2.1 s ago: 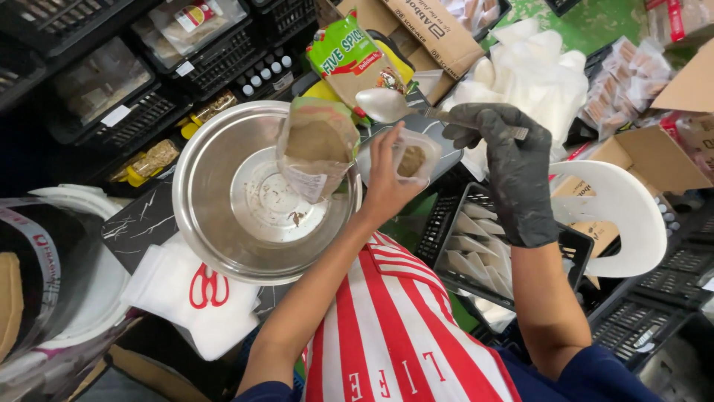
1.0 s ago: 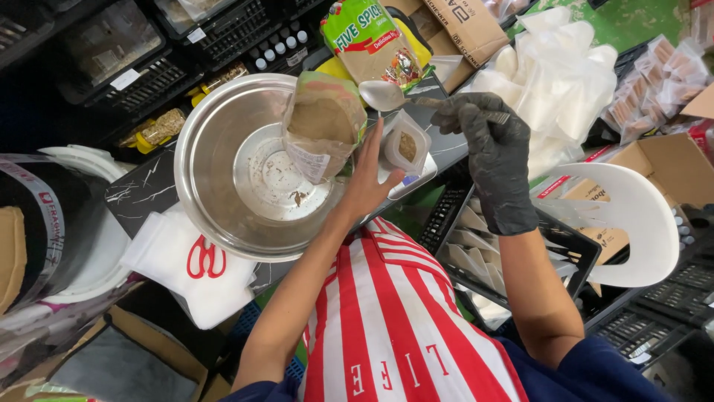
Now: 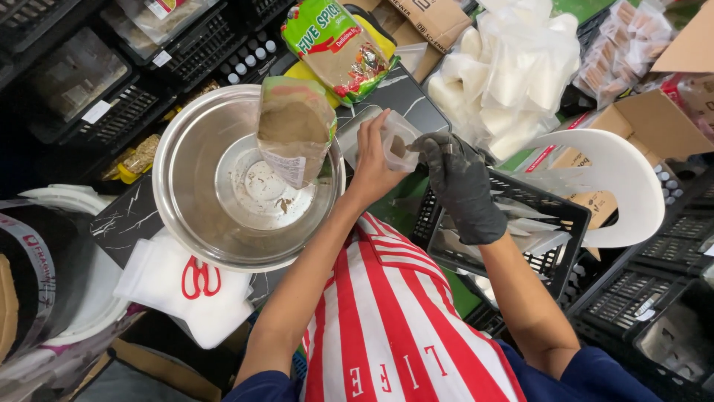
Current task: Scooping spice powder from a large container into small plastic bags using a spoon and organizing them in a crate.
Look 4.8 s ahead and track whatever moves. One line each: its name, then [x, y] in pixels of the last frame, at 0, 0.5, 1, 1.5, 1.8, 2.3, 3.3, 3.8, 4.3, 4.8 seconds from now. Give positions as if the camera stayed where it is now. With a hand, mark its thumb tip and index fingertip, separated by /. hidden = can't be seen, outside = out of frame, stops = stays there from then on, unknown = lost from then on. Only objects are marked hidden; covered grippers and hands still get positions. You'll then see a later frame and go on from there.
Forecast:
metal spoon: [422, 148] [424, 148] [456, 138] [349, 118] [341, 104] [417, 82] [416, 148] [438, 143] [440, 138] [449, 135]
small clear plastic pouch with spice: [399, 143] [404, 139] [395, 130] [371, 145] [373, 145] [373, 145] [397, 136] [398, 130] [398, 128] [383, 133]
left hand: [410, 166]/[389, 110] [412, 161]/[393, 103] [405, 156]/[379, 99] [401, 172]/[359, 107] [380, 182]/[356, 119] [367, 175]/[348, 110] [403, 159]/[387, 103] [402, 158]/[383, 98] [401, 159]/[383, 96] [401, 164]/[362, 99]
right hand: [428, 140]/[418, 143] [450, 140]/[429, 147] [511, 134]/[482, 137] [370, 125]/[366, 124] [367, 123]/[360, 116] [470, 87]/[450, 79] [423, 142]/[418, 143] [474, 139]/[452, 139] [484, 133]/[459, 137] [504, 134]/[477, 134]

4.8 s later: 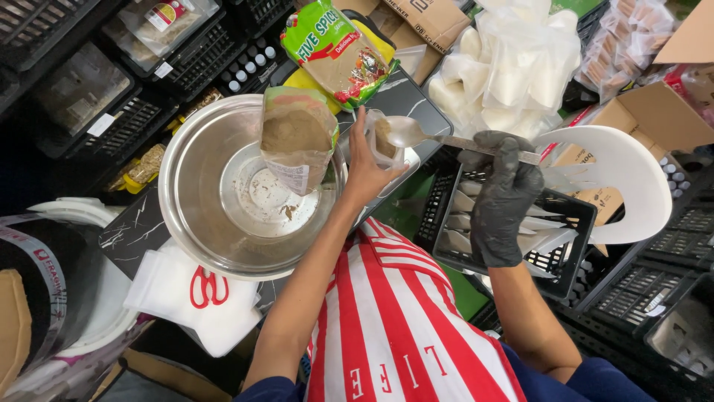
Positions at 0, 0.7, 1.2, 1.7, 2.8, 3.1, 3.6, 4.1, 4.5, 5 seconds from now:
metal spoon: [452, 141] [376, 113] [427, 110] [389, 98] hidden hidden hidden hidden hidden hidden
small clear plastic pouch with spice: [385, 140] [382, 143] [382, 143] [390, 170] [229, 278] [217, 245] [216, 309] [206, 226] [191, 221] [185, 236]
left hand: [404, 169]/[362, 106] [364, 177]/[346, 118] [413, 178]/[359, 105] [398, 192]/[375, 132] [248, 304]/[205, 191] [274, 262]/[157, 189] [147, 390]/[172, 179] [250, 244]/[137, 148] [239, 232]/[113, 154] [224, 252]/[102, 164]
right hand: [507, 139]/[479, 139] [399, 123]/[391, 116] [478, 113]/[457, 98] [422, 81]/[406, 80] [285, 241]/[232, 182] [244, 296]/[220, 243] [280, 274]/[256, 273] [232, 251]/[179, 224] [201, 259]/[151, 212] [216, 229]/[189, 151]

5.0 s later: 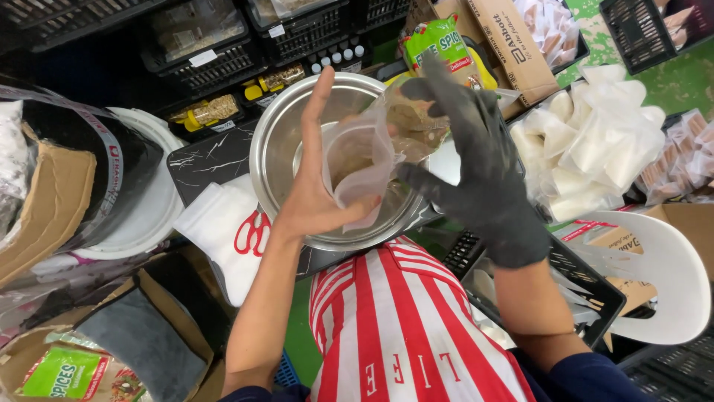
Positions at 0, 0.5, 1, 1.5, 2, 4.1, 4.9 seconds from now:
small clear plastic pouch with spice: [359, 165] [352, 218] [360, 200] [335, 189] [274, 208] hidden hidden
left hand: [380, 192]/[325, 76] [360, 265]/[342, 138] [355, 177]/[350, 188] [306, 176]/[301, 183] [204, 198]/[201, 206] unknown
right hand: [395, 168]/[420, 90] [383, 185]/[389, 175] [364, 173]/[374, 161] [345, 169]/[361, 159] [287, 164]/[302, 151] [570, 332]/[567, 334] [359, 287]/[364, 244]

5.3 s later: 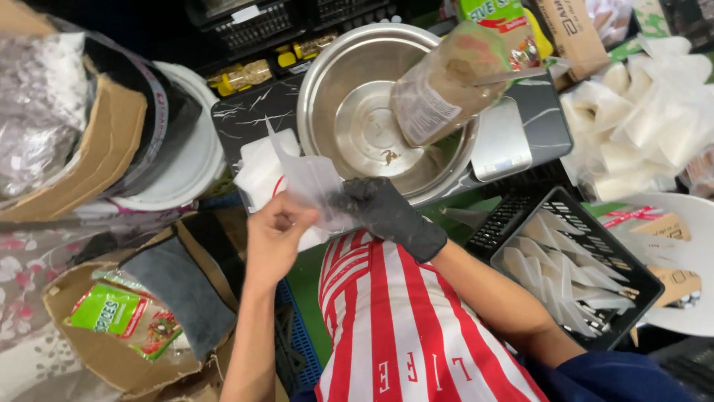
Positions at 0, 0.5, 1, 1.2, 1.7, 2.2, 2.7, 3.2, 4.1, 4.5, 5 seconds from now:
small clear plastic pouch: [303, 184] [188, 202] [341, 167] [338, 133] [328, 53] [340, 74] [352, 89] [352, 114] [359, 127] [370, 119] [392, 188]
spare empty clear plastic pouch: [324, 207] [280, 182] [294, 162] stops
left hand: [320, 210]/[310, 215] [224, 206]/[219, 221] [359, 196]/[349, 202] [348, 168]/[348, 180] [353, 137]/[346, 132] [389, 126]/[376, 87] [290, 89]/[281, 61] [290, 92]/[285, 103] [298, 117]/[292, 93] [303, 113]/[306, 123] [369, 147]/[367, 105]
right hand: [338, 200]/[338, 204] [299, 213]/[284, 188] [369, 193]/[367, 190] [363, 166]/[368, 165] [381, 89]/[385, 114] [393, 139]/[383, 131] [412, 119]/[408, 115] [405, 122]/[399, 122] [417, 152]/[406, 151] [431, 132]/[429, 143] [424, 164]/[418, 160]

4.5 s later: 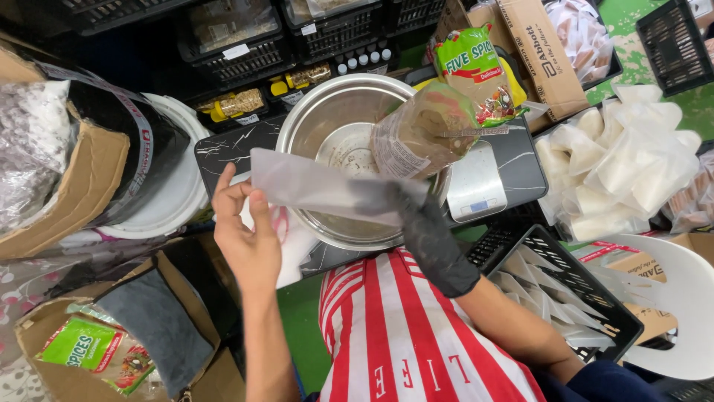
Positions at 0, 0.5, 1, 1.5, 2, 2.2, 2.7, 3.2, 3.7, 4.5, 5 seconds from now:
metal spoon: [466, 133] [466, 133] [466, 133] [457, 116] [470, 130] [465, 139] [472, 133] [474, 130] [497, 122] [415, 158] [491, 124]
small clear plastic pouch: [329, 188] [351, 253] [360, 224] [382, 202] [379, 185] [380, 184] [374, 184] [377, 145] [381, 130] [391, 134] [382, 153]
left hand: [258, 190]/[261, 198] [309, 240]/[321, 181] [372, 243]/[382, 191] [380, 202]/[366, 157] [381, 139]/[349, 135] [382, 139]/[352, 135] [385, 144]/[353, 144] [398, 180]/[369, 113] [395, 170]/[376, 98] [411, 174]/[387, 99] [402, 182]/[375, 126]
right hand: [392, 195]/[391, 204] [381, 231]/[377, 225] [451, 180]/[471, 152] [462, 113]/[454, 112] [475, 126]/[478, 124] [480, 133]/[474, 137] [505, 121]/[487, 123] [512, 117]/[495, 121] [554, 103]/[530, 107] [433, 164]/[428, 152] [515, 115]/[503, 118]

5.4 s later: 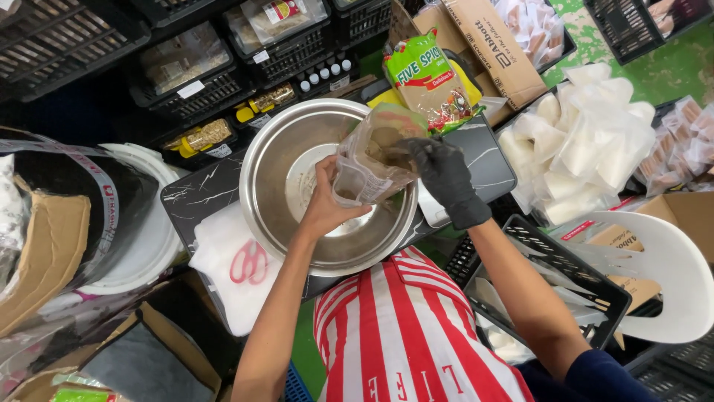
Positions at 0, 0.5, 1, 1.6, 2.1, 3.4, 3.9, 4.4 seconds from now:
metal spoon: [404, 148] [423, 144] [445, 137] [400, 162] [433, 160] [454, 144] [422, 139] [422, 128]
small clear plastic pouch: [349, 182] [344, 182] [334, 168] [356, 165] [341, 168] [325, 164] [329, 182] [332, 181]
left hand: [372, 212]/[338, 160] [368, 206]/[332, 154] [360, 199]/[320, 139] [370, 200]/[341, 130] [369, 185]/[321, 144] [358, 169]/[295, 144] [361, 205]/[308, 159] [359, 205]/[312, 158]
right hand: [407, 143]/[401, 145] [459, 126]/[448, 131] [486, 120]/[472, 126] [412, 148]/[404, 162] [453, 166]/[452, 167] [493, 139]/[477, 144] [430, 123]/[428, 129] [443, 116]/[431, 120]

